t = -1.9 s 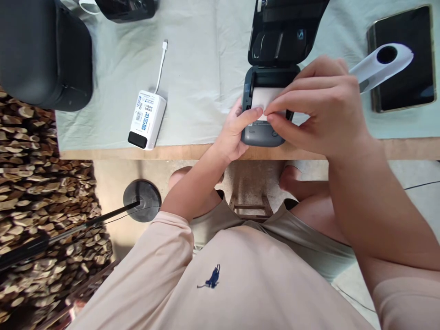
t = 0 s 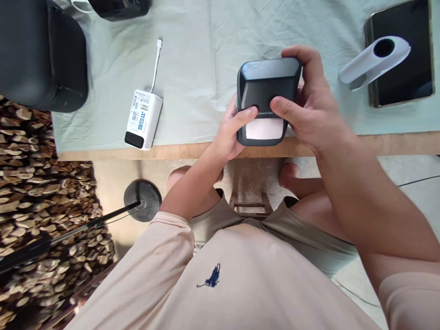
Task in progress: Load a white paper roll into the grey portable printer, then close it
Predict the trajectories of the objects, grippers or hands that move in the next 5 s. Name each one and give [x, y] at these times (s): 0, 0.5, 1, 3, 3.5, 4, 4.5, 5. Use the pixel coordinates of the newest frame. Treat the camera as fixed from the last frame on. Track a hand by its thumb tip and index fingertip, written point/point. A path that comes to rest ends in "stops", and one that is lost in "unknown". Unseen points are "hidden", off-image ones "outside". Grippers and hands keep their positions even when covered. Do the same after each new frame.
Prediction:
grey portable printer: [267, 101] [268, 102] [265, 100] [263, 93] [264, 93] [264, 93] [265, 99] [262, 97]
white paper roll with narrow core: [265, 127] [265, 125] [263, 119] [306, 84] [305, 88] stops
white paper roll with wide core: [375, 60] [375, 60] [375, 60] [375, 60] [381, 55] [336, 70] [265, 93] [253, 98]
left hand: [254, 96]/[258, 96] [240, 84]/[261, 78] [223, 81]/[248, 82] [226, 94]/[247, 86] [230, 88]/[248, 83] [232, 90]/[252, 84] [250, 94]/[259, 90] [257, 98]/[257, 97]
right hand: [269, 112]/[273, 61] [290, 100]/[287, 49] unknown

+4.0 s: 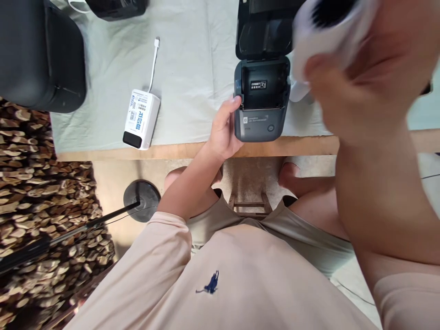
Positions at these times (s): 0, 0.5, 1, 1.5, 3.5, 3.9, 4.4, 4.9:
grey portable printer: [262, 92] [263, 98] [259, 96] [267, 95] [270, 97] [267, 97] [264, 93] [263, 92]
white paper roll with wide core: [334, 67] [260, 91] [244, 95] [266, 103] [270, 107] [266, 108] [343, 70] [401, 41]
left hand: [230, 89]/[249, 83] [247, 93]/[256, 89] [254, 96]/[255, 96] [261, 122]/[256, 91] [231, 90]/[251, 86] [240, 88]/[252, 84] [235, 90]/[253, 92] [227, 87]/[250, 86]

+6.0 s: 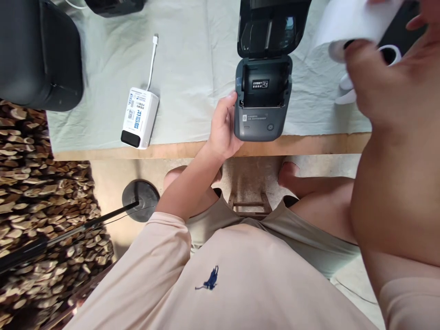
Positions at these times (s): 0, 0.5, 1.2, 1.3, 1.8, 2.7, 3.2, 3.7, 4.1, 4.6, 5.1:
grey portable printer: [263, 90] [264, 89] [264, 90] [264, 91] [264, 91] [265, 98] stops
white paper roll with narrow core: hidden hidden [360, 30] [333, 41] [322, 40] [290, 68] [280, 79] [275, 89] [278, 90] [271, 91] [273, 92]
left hand: [225, 91]/[248, 81] [225, 90]/[247, 80] [224, 90]/[245, 80] [224, 89]/[245, 80] [227, 88]/[245, 82] [234, 89]/[255, 74] [244, 90]/[257, 89] [241, 90]/[260, 87] [251, 92]/[258, 92] [247, 88]/[258, 91] [246, 88]/[259, 91]

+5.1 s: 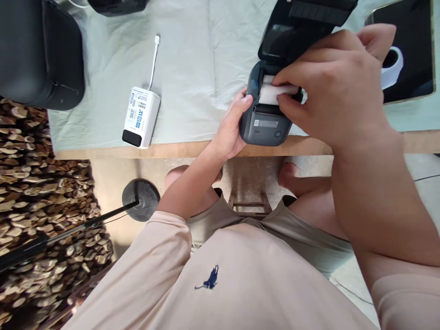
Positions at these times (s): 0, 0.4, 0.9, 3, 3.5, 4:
white paper roll with narrow core: [275, 93] [260, 95] [273, 103] [262, 126] [271, 102] [278, 106]
left hand: [248, 88]/[260, 92] [259, 95]/[257, 93] [267, 126]/[254, 76] [242, 100]/[249, 101] [243, 97]/[258, 93] [257, 101]/[260, 87]
right hand: [282, 92]/[271, 90] [255, 116]/[258, 118] unknown

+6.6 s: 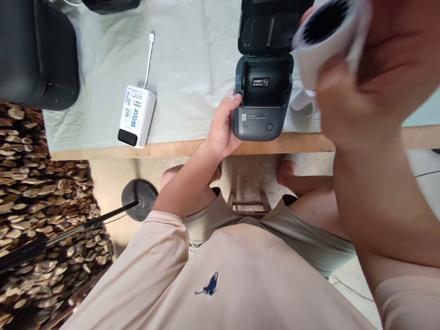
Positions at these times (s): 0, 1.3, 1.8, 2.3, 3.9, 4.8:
white paper roll with wide core: hidden [261, 98] [262, 101] [262, 121] [265, 102] [338, 62]
left hand: [239, 90]/[256, 83] [258, 104]/[252, 94] [258, 116]/[253, 93] [258, 111]/[252, 89] [235, 93]/[245, 82] [231, 88]/[252, 86]

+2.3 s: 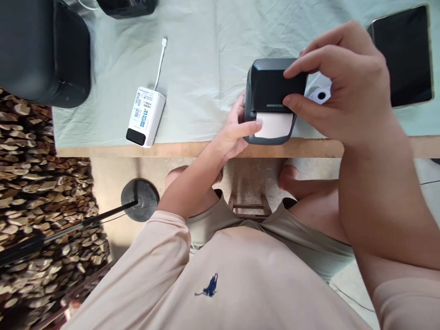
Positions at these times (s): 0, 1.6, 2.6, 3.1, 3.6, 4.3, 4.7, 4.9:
white paper roll with narrow core: [318, 91] [318, 91] [318, 91] [318, 91] [318, 91] [336, 68] [344, 67] [350, 61]
white paper roll with wide core: [274, 125] [275, 107] [347, 72] [395, 48] [389, 62] stops
left hand: [267, 116]/[260, 95] [244, 98]/[253, 87] [240, 93]/[261, 92] [243, 92]/[260, 100] [246, 91]/[262, 100] stops
right hand: [284, 102]/[277, 79] [288, 57]/[290, 43] unknown

